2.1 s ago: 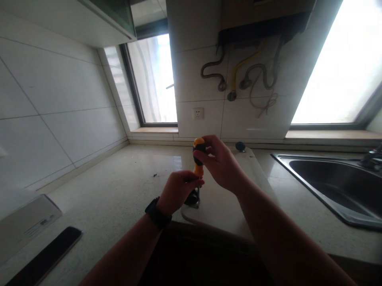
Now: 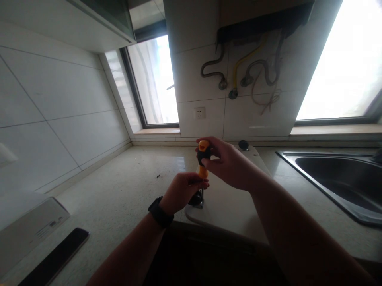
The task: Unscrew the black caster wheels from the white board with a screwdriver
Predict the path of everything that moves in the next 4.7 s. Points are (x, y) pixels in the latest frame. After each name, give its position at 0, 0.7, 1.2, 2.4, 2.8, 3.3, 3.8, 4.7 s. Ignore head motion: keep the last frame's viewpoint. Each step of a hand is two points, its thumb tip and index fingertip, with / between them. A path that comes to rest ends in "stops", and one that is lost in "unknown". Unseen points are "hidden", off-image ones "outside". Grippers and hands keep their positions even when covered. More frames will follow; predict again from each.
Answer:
orange and black screwdriver: (203, 166) (201, 167) (202, 166) (203, 167) (199, 166) (193, 164) (200, 165) (202, 163)
left hand: (209, 185)/(209, 183) (213, 185)/(201, 184) (209, 185)/(210, 182) (209, 186)/(207, 185) (209, 184)/(199, 184) (209, 183)/(201, 184) stops
right hand: (199, 161)/(195, 145) (191, 163)/(193, 143) (200, 159)/(193, 138) (197, 161)/(194, 141) (199, 163)/(194, 141) (192, 164)/(192, 141) (191, 162)/(194, 138) (193, 160)/(198, 140)

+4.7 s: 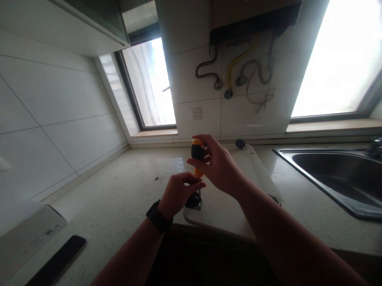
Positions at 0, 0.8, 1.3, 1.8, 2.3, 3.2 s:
orange and black screwdriver: (198, 164) (201, 164) (201, 164) (204, 165) stops
right hand: (188, 162)/(193, 141) (189, 161)/(200, 143) (192, 159)/(199, 142) (199, 161)/(199, 138) (200, 160)/(202, 141) (203, 161)/(203, 130)

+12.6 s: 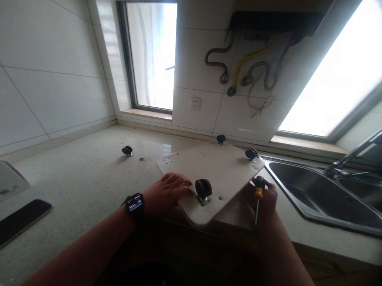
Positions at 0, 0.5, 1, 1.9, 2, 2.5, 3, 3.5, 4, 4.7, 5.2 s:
orange and black screwdriver: (259, 195) (289, 200) (222, 165) (217, 163) (216, 164) (216, 166) (213, 164) (211, 162) (208, 160) (208, 161) (211, 163)
white board: (213, 170) (217, 173) (209, 170) (222, 177) stops
black caster wheel: (203, 190) (203, 190) (196, 185) (197, 186) (197, 186) (194, 187) (198, 193) stops
left hand: (178, 196)/(192, 195) (165, 190)/(186, 180) (185, 188)/(196, 182) (200, 189)/(209, 177) (204, 186)/(212, 177) (203, 190)/(206, 180) (212, 184)/(215, 183) (214, 183)/(207, 183) (215, 183)/(205, 180) (212, 182)/(209, 180) (217, 184)/(205, 184)
right hand: (261, 181)/(256, 178) (312, 179)/(311, 182) (223, 146)/(234, 145) (211, 152)/(224, 150) (211, 154)/(223, 151) (208, 155)/(222, 151) (212, 156)/(214, 144) (213, 145)/(215, 131) (210, 147)/(211, 128) (213, 147)/(216, 133) (205, 153)/(213, 141)

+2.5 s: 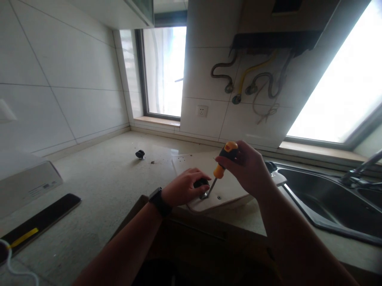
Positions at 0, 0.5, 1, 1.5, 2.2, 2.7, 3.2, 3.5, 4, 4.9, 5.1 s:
orange and black screwdriver: (221, 168) (219, 166) (217, 164) (215, 163) (214, 163) (217, 165) (219, 165) (222, 165) (223, 165) (219, 163) (218, 163)
left hand: (210, 189)/(213, 181) (218, 184)/(221, 184) (220, 183)/(214, 184) (221, 183)/(212, 181) (218, 182)/(216, 181) (223, 184)/(211, 184) (224, 184)/(215, 183) (223, 184)/(217, 183) (220, 182)/(221, 185) (222, 184)/(214, 181) (219, 182)/(223, 184)
right hand: (214, 158)/(226, 155) (217, 159)/(219, 149) (218, 149)/(220, 138) (216, 152)/(216, 135) (218, 152)/(221, 140) (212, 156)/(219, 147) (213, 155)/(225, 146) (213, 153)/(232, 147) (215, 153)/(234, 153) (218, 161)/(219, 149) (219, 162)/(219, 147)

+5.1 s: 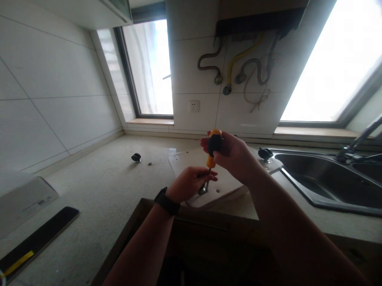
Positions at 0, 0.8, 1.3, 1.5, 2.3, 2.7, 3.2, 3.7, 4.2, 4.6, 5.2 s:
orange and black screwdriver: (211, 157) (211, 157) (209, 156) (210, 156) (213, 156) (220, 152) (251, 148) (250, 165) (257, 167) (266, 173) (272, 180)
small metal screw: hidden hidden hidden hidden hidden (208, 190) (206, 180) (205, 186) (194, 174) (150, 163) (150, 164)
left hand: (215, 176)/(219, 177) (223, 180)/(207, 179) (215, 175)/(218, 173) (218, 176)/(216, 175) (222, 175)/(207, 176) (219, 174)/(213, 175) (193, 170)/(199, 174) (205, 189)/(206, 182) (192, 175)/(194, 174) (150, 163)/(149, 164) (149, 165)/(146, 166)
right hand: (210, 157)/(210, 140) (203, 148)/(214, 136) (210, 143)/(209, 131) (212, 141)/(206, 137) (210, 147)/(209, 128) (218, 140)/(219, 123) (266, 131)/(271, 126) (270, 153)/(269, 151) (280, 156)/(278, 154) (286, 161)/(289, 161) (291, 167)/(290, 162)

